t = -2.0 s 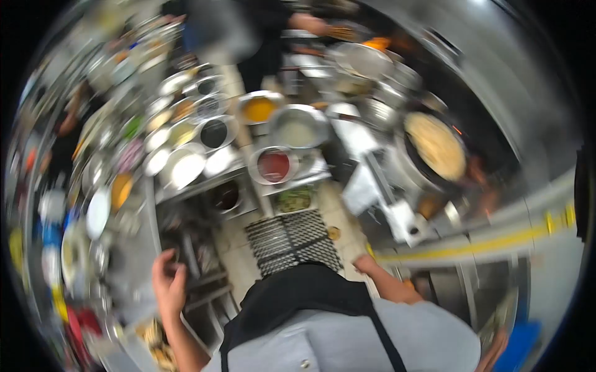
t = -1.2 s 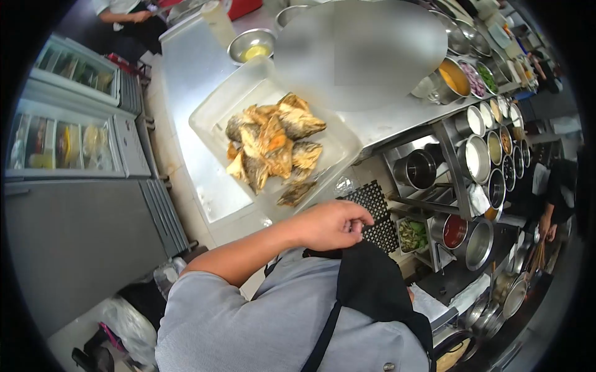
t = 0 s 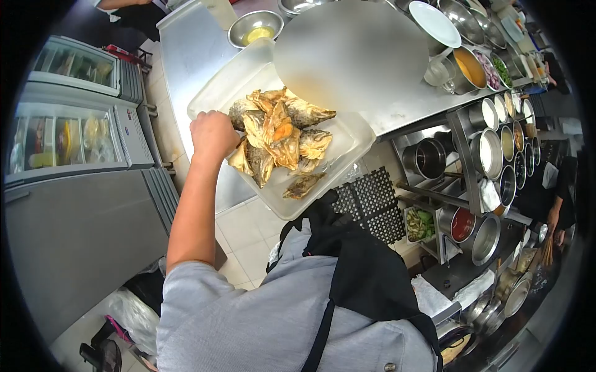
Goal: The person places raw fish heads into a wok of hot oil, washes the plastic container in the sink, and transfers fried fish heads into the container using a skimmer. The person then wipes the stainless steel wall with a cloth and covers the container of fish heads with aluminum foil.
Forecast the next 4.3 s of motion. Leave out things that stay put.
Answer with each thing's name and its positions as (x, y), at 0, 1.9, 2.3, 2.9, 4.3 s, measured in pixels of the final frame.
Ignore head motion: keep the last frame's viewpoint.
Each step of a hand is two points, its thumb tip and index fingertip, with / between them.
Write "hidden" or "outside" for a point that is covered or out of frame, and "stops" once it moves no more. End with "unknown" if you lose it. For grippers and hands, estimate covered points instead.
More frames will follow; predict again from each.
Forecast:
clear plastic container of fried fish heads: (281, 138) (375, 153) (375, 153) hidden hidden

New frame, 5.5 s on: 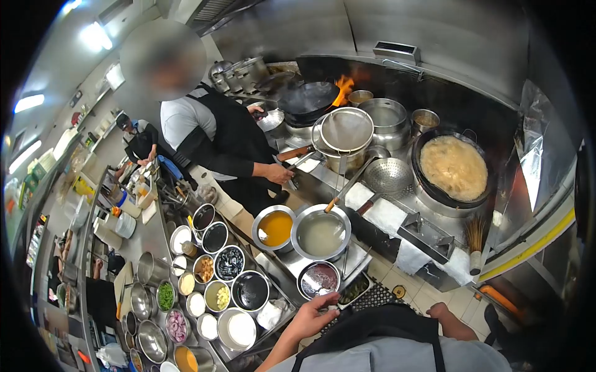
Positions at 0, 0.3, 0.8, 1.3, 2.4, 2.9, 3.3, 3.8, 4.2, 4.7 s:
left hand: (337, 313)/(336, 295) (351, 318)/(350, 300) (355, 317)/(356, 300) (352, 316)/(353, 298) (352, 312)/(352, 294) (350, 312)/(351, 294) (344, 308)/(345, 293) (320, 302)/(321, 285) (317, 304)/(320, 288) unknown
right hand: (424, 315)/(431, 318) (427, 324)/(428, 332) (429, 329)/(431, 335) (425, 327)/(428, 333) (430, 331)/(430, 329) (427, 330)/(424, 327) (426, 327)/(426, 326) (410, 305)/(414, 306) (414, 317)/(416, 316) (413, 324)/(413, 324)

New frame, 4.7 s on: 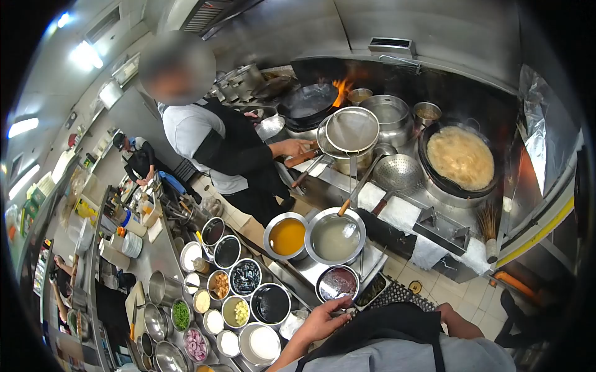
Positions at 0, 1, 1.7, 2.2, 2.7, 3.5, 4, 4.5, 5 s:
right hand: (435, 318)/(435, 318) (408, 295)/(412, 292) (368, 243)/(366, 244) (422, 275)/(420, 276) (456, 335)/(455, 342) (474, 346)/(471, 355) (476, 356)/(472, 359) (473, 352)/(471, 354) (472, 333)/(471, 337)

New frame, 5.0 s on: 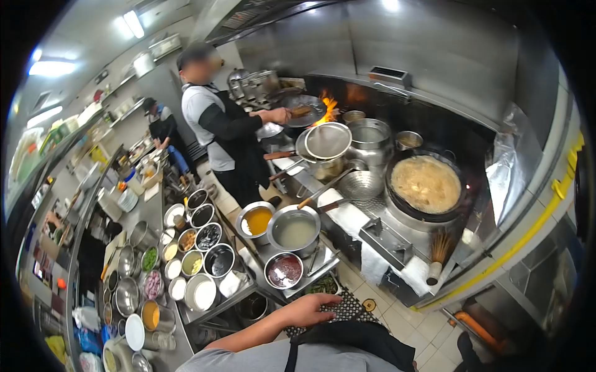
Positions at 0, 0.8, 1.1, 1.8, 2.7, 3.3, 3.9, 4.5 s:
left hand: (336, 316)/(342, 299) (338, 311)/(345, 295) (338, 311)/(346, 294) (337, 317)/(346, 302) (340, 316)/(348, 301) (305, 306)/(307, 291) (288, 299)/(291, 285) (291, 299)/(293, 287)
right hand: (405, 357)/(404, 361) (401, 358)/(402, 357) (399, 359)/(400, 358) (399, 365)/(399, 364) (393, 360)/(397, 361) (380, 295)/(388, 281) (381, 298)/(392, 287) (385, 295)/(389, 290)

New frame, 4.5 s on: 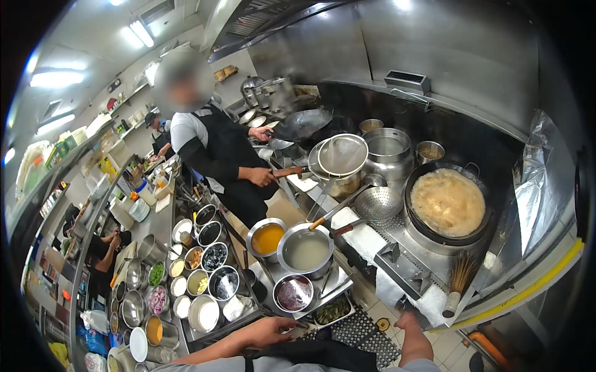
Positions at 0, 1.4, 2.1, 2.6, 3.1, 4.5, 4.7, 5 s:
left hand: (291, 337)/(295, 323) (360, 352)/(370, 336) (301, 302)/(304, 288) (319, 279)/(326, 269) (316, 275)/(321, 265) (389, 288)/(399, 277) (416, 286)/(424, 272) (511, 257)/(516, 237)
right hand: (399, 323)/(404, 317) outside (320, 211)/(315, 224) (341, 195)/(343, 198) (337, 197)/(340, 201) (465, 298)/(471, 285) (492, 306)/(496, 289) (538, 286)/(541, 265)

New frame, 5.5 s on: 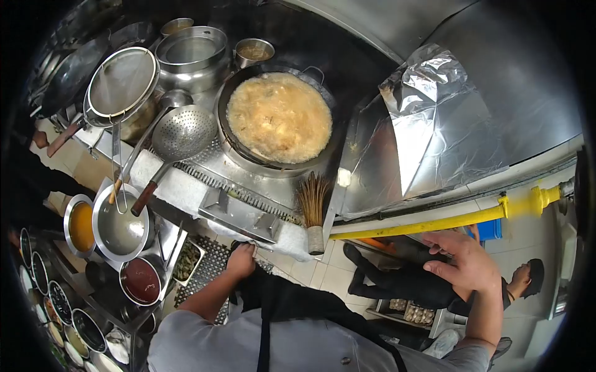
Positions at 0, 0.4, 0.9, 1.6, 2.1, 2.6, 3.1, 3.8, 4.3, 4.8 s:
aluminum foil sheet: (433, 121) (433, 121) (433, 121) (428, 94) (421, 100) (435, 112) (430, 142) stops
left hand: (256, 259)/(257, 248) (269, 264)/(270, 249) (407, 181)/(405, 157) (421, 141)/(412, 126) (422, 140)/(414, 129) (409, 152)/(405, 150) (379, 249)/(375, 251) (418, 284)/(417, 280) unknown
right hand: (430, 271)/(430, 238) (431, 310)/(433, 280) (506, 77)/(505, 73) (446, 46)/(447, 46) (429, 35)/(428, 37) (473, 55)/(469, 50) (430, 326)/(433, 323) (401, 329)/(403, 326) unknown

